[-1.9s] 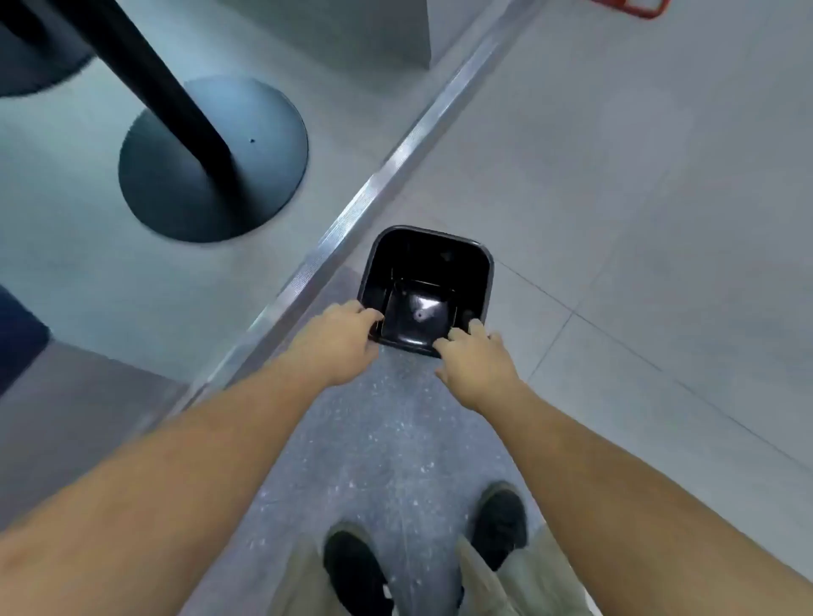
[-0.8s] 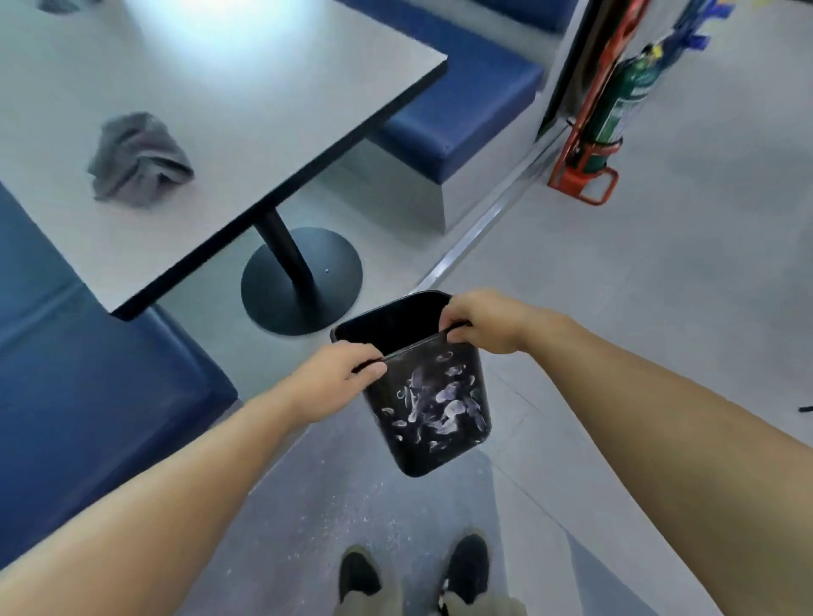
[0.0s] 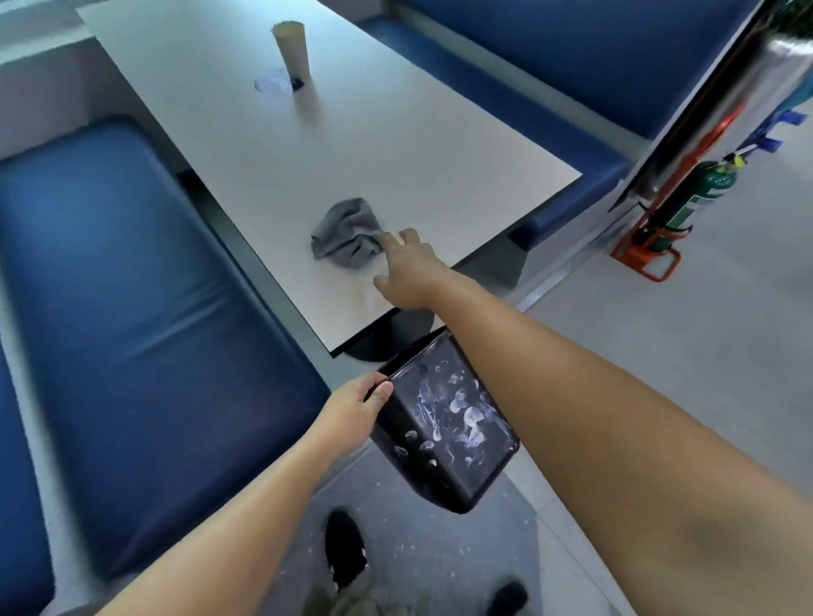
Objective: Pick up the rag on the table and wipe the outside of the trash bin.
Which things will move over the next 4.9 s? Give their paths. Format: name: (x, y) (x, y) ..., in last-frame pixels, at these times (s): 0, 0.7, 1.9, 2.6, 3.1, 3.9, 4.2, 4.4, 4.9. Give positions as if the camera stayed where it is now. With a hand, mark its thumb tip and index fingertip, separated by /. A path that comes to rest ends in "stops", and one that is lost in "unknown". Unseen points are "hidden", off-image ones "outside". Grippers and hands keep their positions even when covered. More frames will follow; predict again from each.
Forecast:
black plastic trash bin: (445, 419) (412, 422) (439, 249) (447, 227) (452, 217) (403, 248) (373, 268) (386, 217) (398, 212)
gray rag: (347, 232) (405, 241) (407, 215) (402, 166) (448, 183) (376, 157) (378, 161) (392, 171) (385, 212)
left hand: (387, 382)/(393, 386) (361, 368)/(362, 384) (371, 136)/(357, 170) (373, 114)/(358, 149) (376, 120)/(361, 158) (371, 108)/(362, 161) (361, 115)/(328, 162) (335, 90)/(312, 146) (325, 132)/(323, 177)
right hand: (382, 274)/(379, 231) (414, 252)/(418, 238) (430, 221)/(415, 186) (396, 177)/(402, 165) (452, 197)/(442, 173) (372, 161)/(369, 139) (379, 160)/(376, 144) (383, 171)/(385, 156) (393, 230)/(379, 205)

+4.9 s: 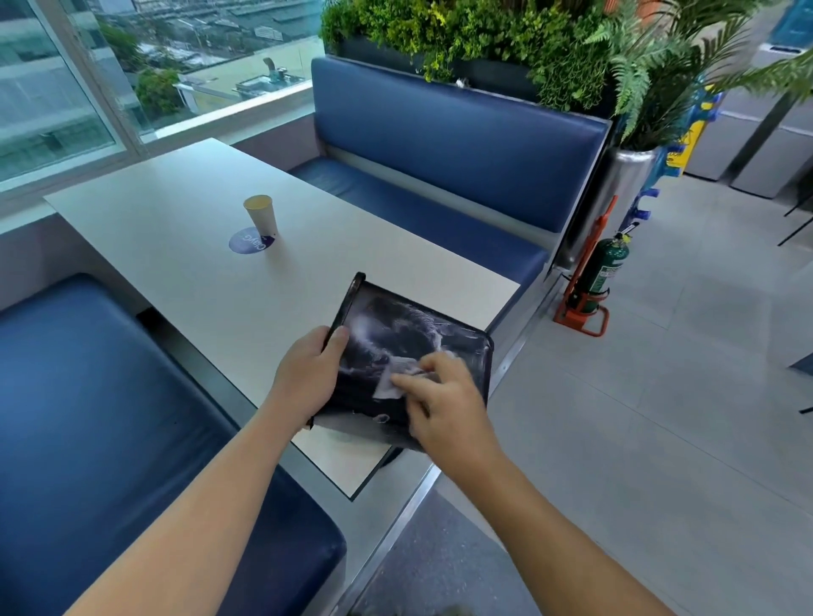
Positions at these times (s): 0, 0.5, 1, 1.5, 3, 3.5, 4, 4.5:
black plastic trash bin: (400, 366) (393, 349) (392, 350) (402, 363) (398, 334) (381, 328) (364, 321) (358, 330)
gray rag: (398, 377) (421, 389) (450, 358) (403, 367) (420, 316) (430, 309) (427, 305) (444, 296)
left hand: (340, 324)/(339, 355) (328, 343)/(334, 374) (332, 351)/(350, 364) (342, 312)/(362, 339) (336, 329)/(365, 353) (322, 326)/(350, 359) (297, 327)/(325, 366) (291, 329)/(324, 358)
right hand: (410, 394)/(395, 376) (423, 398)/(414, 386) (449, 367)/(446, 355) (408, 382)/(396, 369) (420, 331)/(412, 317) (429, 313)/(423, 299) (433, 313)/(428, 299) (446, 291)/(444, 281)

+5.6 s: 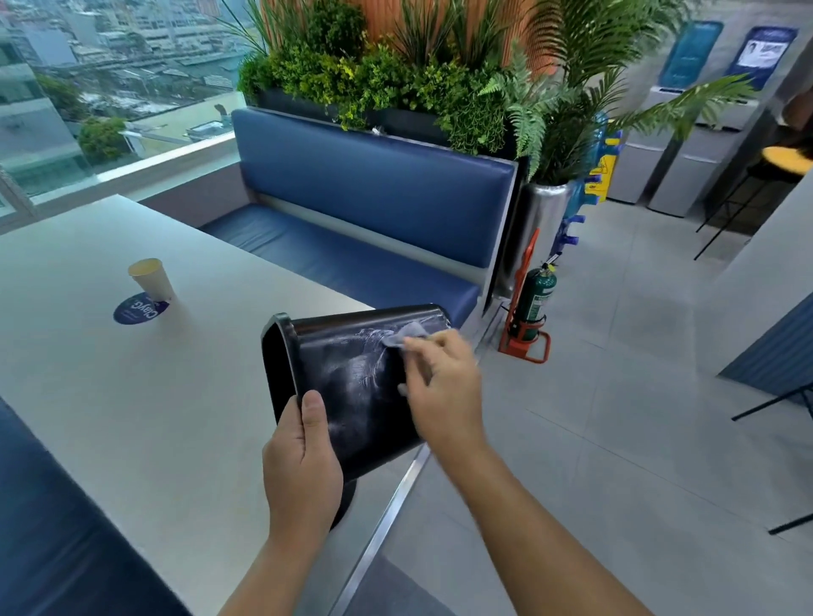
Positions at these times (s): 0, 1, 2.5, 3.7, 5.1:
black plastic trash bin: (362, 387) (368, 371) (365, 368) (342, 347) (379, 351)
gray rag: (406, 338) (433, 300) (370, 316) (326, 382) (349, 336)
left hand: (307, 393)/(322, 438) (320, 378)/(329, 416) (294, 362)/(306, 406) (258, 337)/(285, 366) (303, 342)/(325, 371)
right hand: (410, 349)/(404, 340) (436, 301)/(432, 293) (392, 323)/(374, 296) (354, 404)/(330, 354) (334, 360)/(324, 314)

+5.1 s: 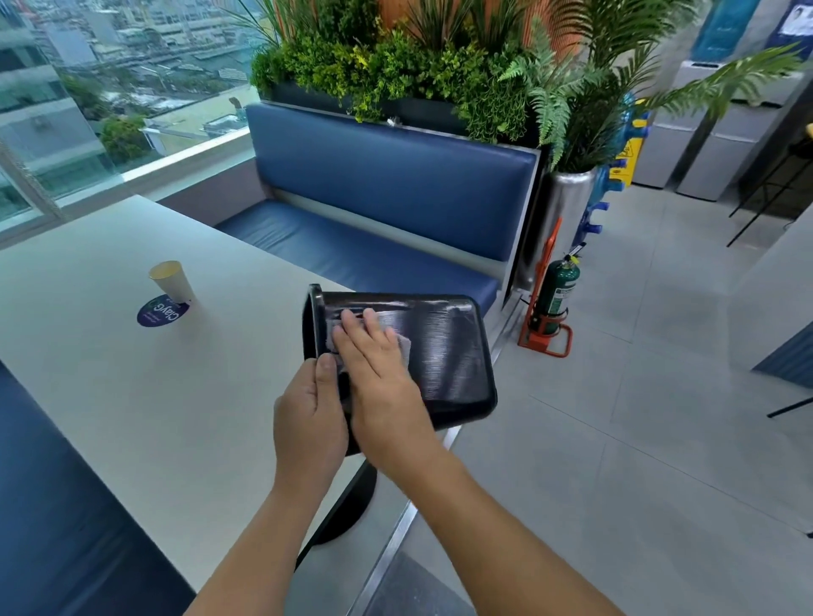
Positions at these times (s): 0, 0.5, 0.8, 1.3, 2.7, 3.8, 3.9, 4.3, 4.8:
black plastic trash bin: (400, 365) (401, 365) (386, 369) (390, 370) (403, 339) (391, 379) (400, 381) (394, 394) (389, 384)
gray rag: (368, 348) (363, 330) (393, 312) (382, 299) (381, 366) (422, 351) (393, 366) (388, 385) (416, 381)
left hand: (322, 356)/(345, 386) (328, 362)/(329, 405) (344, 369)/(337, 409) (342, 370)/(335, 408) (319, 322)/(337, 359) (315, 324)/(337, 352) (325, 326)/(351, 348) (316, 341)/(341, 357) (305, 343)/(328, 362)
right hand: (353, 374)/(342, 326) (388, 349)/(370, 301) (414, 333)/(401, 288) (366, 325)/(349, 279) (398, 392)/(374, 341) (441, 383)/(416, 337) (410, 395)/(373, 352) (409, 423)/(361, 380) (452, 413)/(402, 364)

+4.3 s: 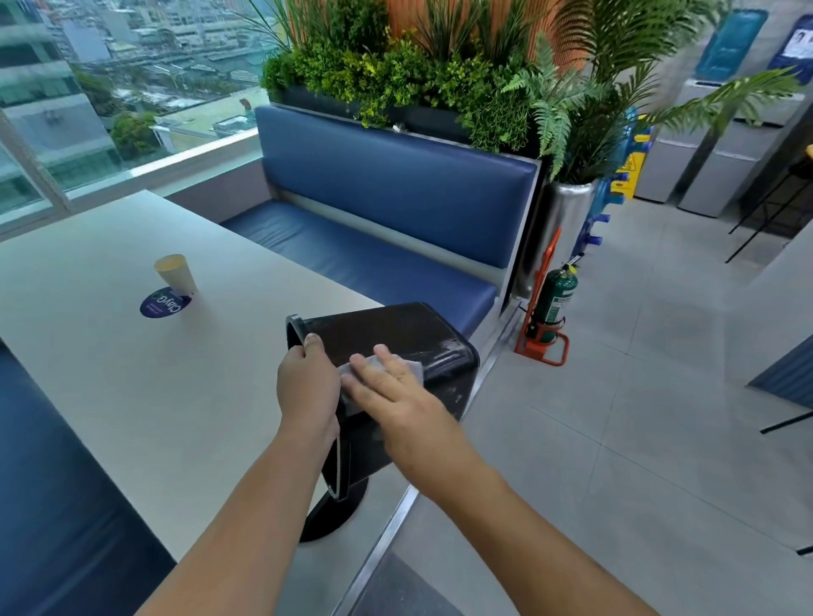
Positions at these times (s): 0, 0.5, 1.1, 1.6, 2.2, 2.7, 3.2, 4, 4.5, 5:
black plastic trash bin: (384, 387) (379, 378) (390, 355) (392, 354) (423, 354) (415, 341) (394, 352) (390, 353) (386, 338) (384, 342)
gray rag: (379, 377) (405, 375) (453, 329) (436, 316) (396, 329) (391, 325) (396, 289) (462, 310) (437, 371) (450, 299)
left hand: (311, 333)/(335, 349) (301, 335)/(322, 354) (331, 334)/(336, 377) (334, 340)/(331, 383) (355, 338)/(363, 373) (347, 327)/(352, 364) (359, 351)/(349, 385) (347, 349)/(340, 394) (322, 324)/(320, 372) (322, 322)/(326, 366)
right hand: (397, 414)/(352, 372) (439, 407)/(392, 357) (476, 355)/(458, 302) (444, 355)/(435, 290) (392, 355)/(375, 303) (393, 357)/(376, 310) (390, 302)/(372, 273) (472, 321)/(463, 296) (446, 386)/(437, 354) (465, 304)/(457, 276)

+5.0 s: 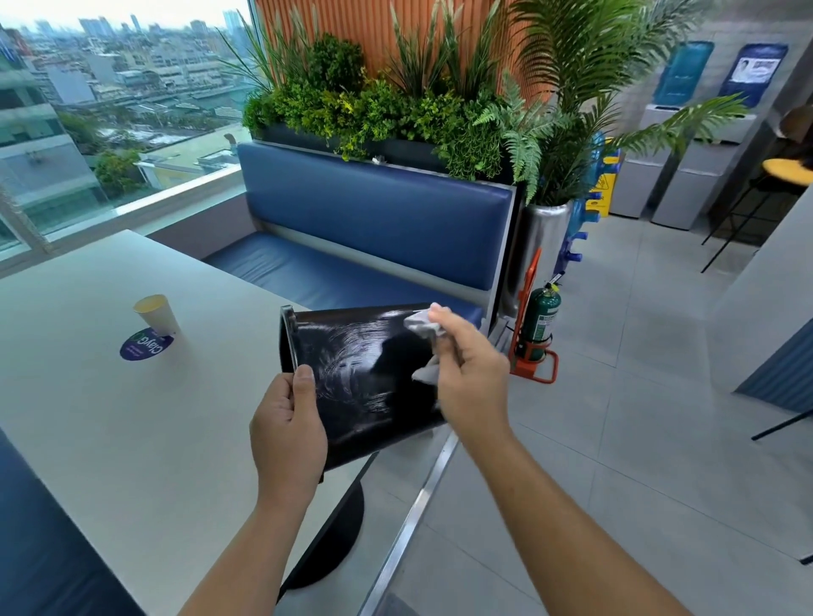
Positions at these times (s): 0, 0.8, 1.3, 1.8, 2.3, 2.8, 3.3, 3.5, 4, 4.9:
black plastic trash bin: (365, 381) (382, 388) (383, 385) (383, 372) (395, 363) (387, 365) (395, 363) (395, 361) (386, 368) (380, 389)
gray rag: (428, 334) (413, 329) (362, 445) (478, 414) (468, 438) (459, 442) (464, 448) (465, 441) (523, 387) (338, 350)
left hand: (300, 365)/(306, 409) (310, 364)/(312, 410) (301, 361)/(305, 407) (307, 367)/(325, 389) (324, 363)/(338, 326) (321, 301)/(343, 318) (317, 321)/(339, 331) (328, 344)/(345, 349) (321, 344)/(345, 343) (315, 369)/(350, 384)
right hand: (443, 339)/(433, 311) (424, 324)/(409, 308) (379, 445)/(354, 444) (486, 383)/(472, 394) (474, 394)/(460, 416) (467, 396)/(451, 388) (477, 406)/(466, 395) (477, 405)/(465, 395) (548, 358)/(549, 353) (332, 369)/(329, 358)

